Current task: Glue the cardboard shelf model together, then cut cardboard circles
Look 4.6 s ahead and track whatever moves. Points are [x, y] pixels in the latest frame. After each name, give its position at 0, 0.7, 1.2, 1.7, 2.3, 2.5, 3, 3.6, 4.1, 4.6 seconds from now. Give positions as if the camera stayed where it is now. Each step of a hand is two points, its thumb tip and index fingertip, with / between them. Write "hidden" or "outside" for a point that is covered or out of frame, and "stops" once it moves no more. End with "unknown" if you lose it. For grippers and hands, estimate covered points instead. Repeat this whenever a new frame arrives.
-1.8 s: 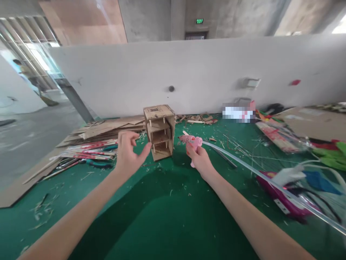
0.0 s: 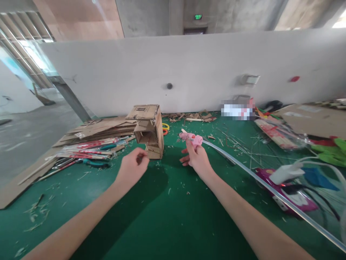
cardboard shelf model: [149, 131] [150, 132] [152, 133] [155, 133] [156, 133] [157, 133] [157, 133] [157, 132] [165, 131] [162, 132]
pink hot glue gun with long glue stick: [194, 140] hidden hidden hidden [175, 143] [175, 143] [175, 144] [175, 143] [182, 140] [182, 144]
left hand: [146, 156]/[147, 155] [145, 143]/[148, 142] [147, 144]/[150, 144] [147, 145]/[150, 148] [149, 145]/[151, 148] [149, 146]/[152, 147] [150, 148]/[152, 146] [142, 154]/[141, 153] [152, 148]/[149, 146] [146, 142]/[135, 127]

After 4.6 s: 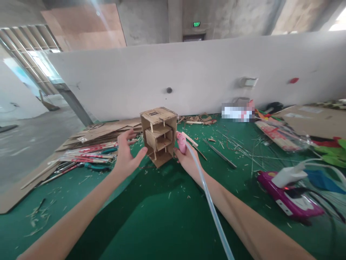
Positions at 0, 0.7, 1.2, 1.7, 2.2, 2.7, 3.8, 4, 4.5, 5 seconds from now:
cardboard shelf model: [162, 135] [157, 135] [157, 136] [158, 136] [158, 136] [160, 137] [152, 138] stops
pink hot glue gun with long glue stick: [181, 147] [181, 154] [178, 156] [177, 157] [178, 157] [176, 157] [179, 160] stops
left hand: [145, 146]/[135, 130] [148, 120]/[153, 115] [152, 120]/[155, 114] [152, 121]/[155, 114] [155, 122]/[155, 115] [161, 123]/[157, 116] [151, 119]/[153, 116] stops

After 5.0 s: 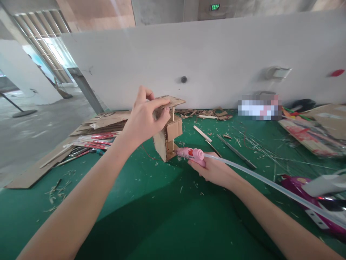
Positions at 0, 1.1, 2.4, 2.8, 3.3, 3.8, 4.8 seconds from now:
pink hot glue gun with long glue stick: [194, 155] [195, 152] [190, 151] [188, 151] [189, 151] [187, 151] [193, 152]
left hand: [168, 109]/[172, 104] [166, 109]/[176, 102] [158, 106]/[165, 105] [158, 106]/[165, 105] [158, 106]/[165, 106] [159, 106]/[164, 106] [161, 112]/[167, 110]
right hand: [190, 161]/[196, 169] [190, 159]/[198, 168] [186, 159]/[192, 170] [184, 158]/[191, 169] [185, 158]/[193, 170] [184, 158]/[191, 170] [188, 160]/[192, 169]

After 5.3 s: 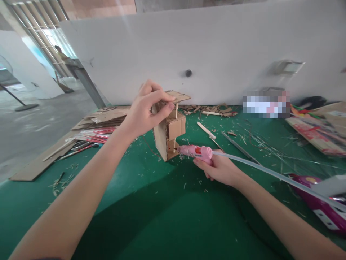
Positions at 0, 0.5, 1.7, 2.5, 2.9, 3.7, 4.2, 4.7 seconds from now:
cardboard shelf model: [169, 126] [169, 126] [169, 125] [169, 126] [169, 125] [176, 123] [181, 123] [181, 124]
pink hot glue gun with long glue stick: [198, 152] [197, 153] [196, 153] [198, 153] [196, 153] [193, 149] stops
left hand: [172, 107]/[175, 103] [177, 108]/[176, 101] [178, 107]/[177, 100] [175, 105]/[177, 100] [173, 105]/[175, 101] [161, 97]/[164, 96] [167, 97]/[170, 97] [166, 97]/[170, 97]
right hand: [194, 160]/[208, 174] [195, 160]/[207, 170] [194, 160]/[211, 170] [194, 160]/[206, 173] [194, 161]/[205, 171] [190, 156]/[198, 168] [188, 156]/[194, 167] [189, 156]/[197, 168]

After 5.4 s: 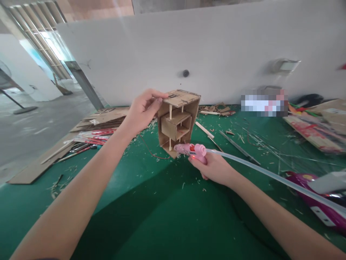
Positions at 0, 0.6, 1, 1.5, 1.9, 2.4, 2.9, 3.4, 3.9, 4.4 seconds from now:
cardboard shelf model: [177, 123] [173, 121] [171, 123] stops
pink hot glue gun with long glue stick: [193, 150] [191, 149] [191, 150] [190, 151] [188, 152] [185, 153] [191, 151] [191, 151] [189, 152] [187, 154]
left hand: [162, 100]/[166, 99] [170, 104]/[171, 105] [170, 105]/[171, 103] [171, 103]/[172, 102] [172, 104]/[173, 102] [172, 103]/[173, 103] [170, 104]/[170, 102] [167, 103]/[168, 101] [163, 101]/[166, 99] [158, 99]/[161, 98]
right hand: [190, 157]/[202, 172] [188, 157]/[199, 168] [189, 157]/[200, 169] [189, 158]/[201, 168] [188, 158]/[193, 167] [186, 160]/[186, 165] [190, 159]/[198, 168] [190, 158]/[197, 169] [188, 159]/[187, 162] [187, 160]/[186, 164]

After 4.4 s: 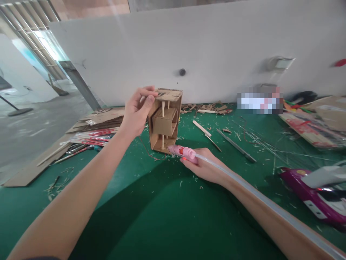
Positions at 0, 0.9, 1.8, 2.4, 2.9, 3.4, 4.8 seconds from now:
cardboard shelf model: [165, 121] [169, 121] [169, 122] [172, 122] stops
pink hot glue gun with long glue stick: [184, 152] [183, 153] [183, 150] [182, 151] [183, 150] [190, 148] [192, 142]
left hand: [153, 98]/[157, 97] [154, 98]/[158, 99] [154, 97]/[157, 97] [157, 105]/[159, 98] [156, 98]/[159, 98] [153, 100]/[159, 96] [164, 99]/[162, 96]
right hand: [184, 159]/[183, 162] [183, 159]/[188, 167] [182, 157]/[179, 160] [180, 159]/[183, 164] [181, 156]/[186, 164] [186, 155]/[196, 166] [187, 149]/[195, 159]

